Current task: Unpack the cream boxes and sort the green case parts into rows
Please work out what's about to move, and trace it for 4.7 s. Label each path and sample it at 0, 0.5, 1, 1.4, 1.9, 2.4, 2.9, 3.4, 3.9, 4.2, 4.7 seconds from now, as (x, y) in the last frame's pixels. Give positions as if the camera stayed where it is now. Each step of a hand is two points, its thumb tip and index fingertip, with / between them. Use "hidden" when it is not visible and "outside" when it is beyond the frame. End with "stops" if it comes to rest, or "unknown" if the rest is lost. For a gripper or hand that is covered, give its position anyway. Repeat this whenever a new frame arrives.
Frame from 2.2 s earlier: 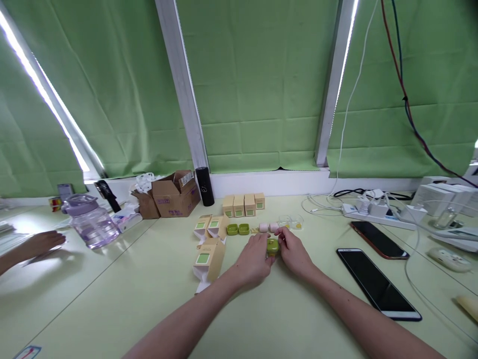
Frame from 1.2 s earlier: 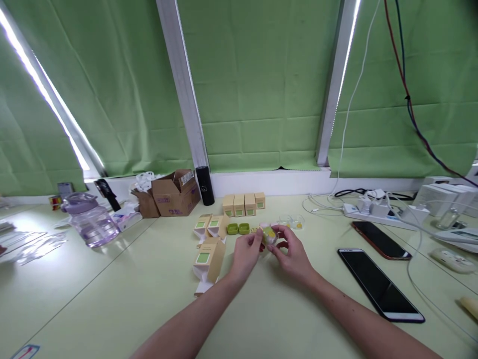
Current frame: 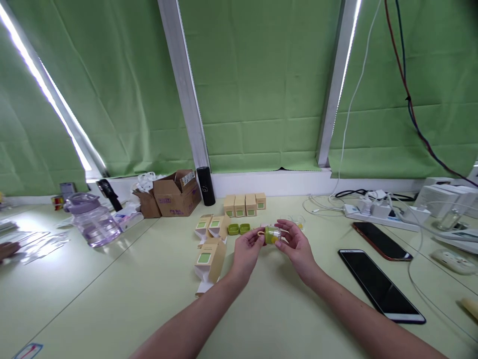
green case base: (269, 235) (269, 239) (269, 240) (265, 238) (255, 231) (256, 234) (258, 235) (258, 236) (258, 236) (259, 236) (263, 242)
clear plastic case lid: (276, 235) (277, 241) (277, 240) (275, 238) (283, 222) (300, 228) (299, 228) hidden hidden hidden (303, 232)
pale pink-white case insert: (274, 235) (273, 236) (273, 237) (272, 237) (261, 231) (262, 234) (264, 234) (265, 236) (265, 236) (265, 236) (270, 242)
left hand: (267, 235)/(266, 229) (264, 235)/(262, 237) (263, 237)/(264, 239) (258, 233)/(259, 236) (248, 223)/(246, 231) (251, 225)/(249, 234) (253, 226)/(250, 234) (255, 227)/(251, 235) (256, 228)/(251, 236) (257, 233)/(252, 237) (260, 234)/(255, 239)
right hand: (275, 239)/(279, 222) (271, 249)/(273, 228) (270, 248)/(271, 227) (272, 247)/(272, 226) (287, 230)/(285, 230) (310, 231)/(306, 231) (309, 235)/(306, 233) (300, 235)/(290, 229) (299, 242)/(284, 235) (286, 237)/(276, 228) (276, 245)/(266, 237)

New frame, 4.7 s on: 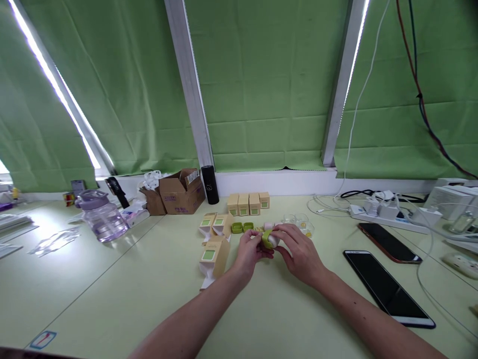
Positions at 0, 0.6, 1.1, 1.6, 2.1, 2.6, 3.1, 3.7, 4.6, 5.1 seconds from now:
green case base: (267, 240) (276, 234) (276, 234) (276, 236) (272, 237) (270, 238) (269, 238) (271, 237) (264, 230) (259, 228)
pale pink-white case insert: (273, 240) (283, 234) (282, 233) (277, 236) (278, 237) (276, 239) (275, 239) (279, 237) (287, 227) (288, 230)
left hand: (264, 233)/(259, 237) (260, 228)/(256, 233) (264, 229)/(261, 230) (272, 237)/(270, 228) (272, 238)/(273, 228) (270, 241)/(274, 229) (269, 239)/(277, 230) (277, 244)/(276, 228) (266, 232)/(262, 221) (262, 229)/(256, 219)
right hand: (280, 244)/(269, 236) (281, 232)/(277, 231) (279, 235)/(280, 229) (277, 240)/(278, 227) (280, 241)/(274, 229) (280, 242)/(271, 231) (279, 242)/(269, 230) (279, 240)/(275, 231) (293, 223)/(283, 226) (285, 233)/(285, 224)

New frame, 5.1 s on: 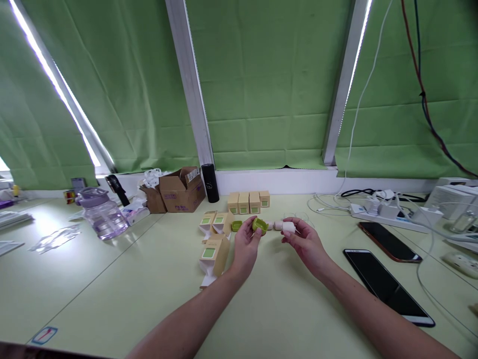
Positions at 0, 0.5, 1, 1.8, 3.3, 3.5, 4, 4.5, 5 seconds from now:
green case base: (259, 226) (259, 226) (260, 226) (260, 227) (272, 229) (275, 232) stops
pale pink-white case insert: (288, 228) (285, 229) (279, 233) (277, 229) hidden hidden hidden hidden hidden
small gold key: hidden hidden hidden hidden (277, 235) (279, 234) (270, 230) (269, 233) (267, 233)
left hand: (262, 227)/(257, 217) (263, 227)/(257, 218) (263, 227)/(257, 218) (263, 228)/(257, 219) (271, 231)/(268, 235) (273, 231)/(275, 234) (269, 232)/(268, 226) (270, 235)/(271, 229) (269, 234)/(270, 232)
right hand: (285, 231)/(286, 222) (293, 236)/(284, 226) (289, 241)/(274, 231) (288, 236)/(274, 224) (274, 239)/(275, 223) (275, 239)/(275, 225) (274, 240)/(276, 226) (273, 240)/(275, 225) (274, 240)/(274, 223)

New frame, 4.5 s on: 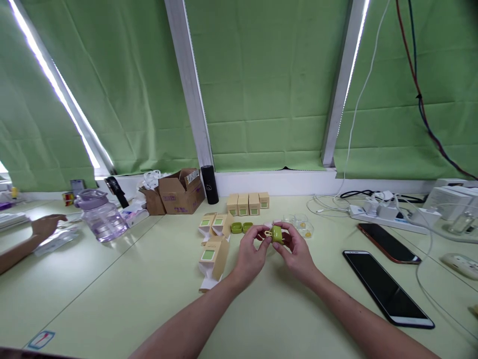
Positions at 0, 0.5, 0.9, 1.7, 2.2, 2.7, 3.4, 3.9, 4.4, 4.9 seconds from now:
left hand: (269, 237)/(270, 231) (268, 236)/(270, 233) (269, 237)/(268, 238) (270, 239)/(268, 242) (275, 241)/(271, 233) (270, 243)/(269, 227) (270, 242)/(272, 228) (273, 246)/(277, 232) stops
right hand: (272, 242)/(275, 226) (274, 241)/(273, 224) (273, 243)/(272, 227) (273, 244)/(269, 229) (279, 234)/(273, 223) (277, 241)/(273, 227) (280, 243)/(271, 232) (283, 239)/(274, 238) (283, 238)/(277, 241) (281, 237)/(277, 243)

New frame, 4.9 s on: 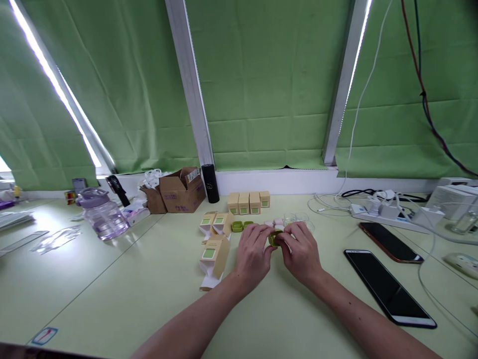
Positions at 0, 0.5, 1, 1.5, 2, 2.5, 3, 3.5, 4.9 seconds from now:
green case base: (275, 238) (274, 238) (273, 236) (270, 235) (250, 217) (250, 218) (251, 216) (254, 218) (251, 237)
small gold key: hidden hidden hidden (273, 238) (271, 238) (261, 234) stops
left hand: (271, 244)/(276, 230) (270, 243)/(275, 229) (270, 241)/(273, 228) (265, 240)/(270, 228) (251, 224)/(246, 212) (251, 223)/(245, 212) (253, 220)/(248, 215) (250, 218)/(255, 225) (252, 240)/(246, 249)
right hand: (282, 236)/(278, 242) (282, 237)/(278, 243) (282, 237)/(277, 243) (280, 239)/(276, 244) (277, 237)/(273, 242) (266, 233)/(264, 236) (269, 249)/(268, 252) (270, 256)/(267, 256) (270, 256)/(259, 250)

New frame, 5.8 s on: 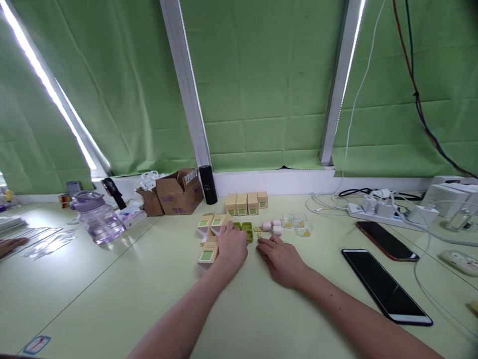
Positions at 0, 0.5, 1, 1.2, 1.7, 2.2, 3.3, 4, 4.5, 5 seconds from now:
cream box with green label: (263, 200) (263, 200) (263, 200) (263, 200) (266, 199) (267, 203) (269, 248) stops
left hand: (251, 241)/(246, 249) (245, 223)/(246, 223) (261, 207)/(259, 198) (262, 207)/(261, 196) (262, 208)/(262, 191) (264, 208)/(267, 199) (265, 254)/(269, 240) (256, 253)/(262, 230) (253, 250)/(257, 232) (257, 251)/(256, 233)
right hand: (268, 257)/(259, 253) (268, 257)/(265, 259) (268, 256)/(265, 258) (268, 257)/(265, 258) (268, 257)/(264, 256) (268, 257)/(263, 257) (279, 247)/(282, 251) (282, 248)/(282, 252) (282, 250)/(283, 256) (283, 245)/(277, 244)

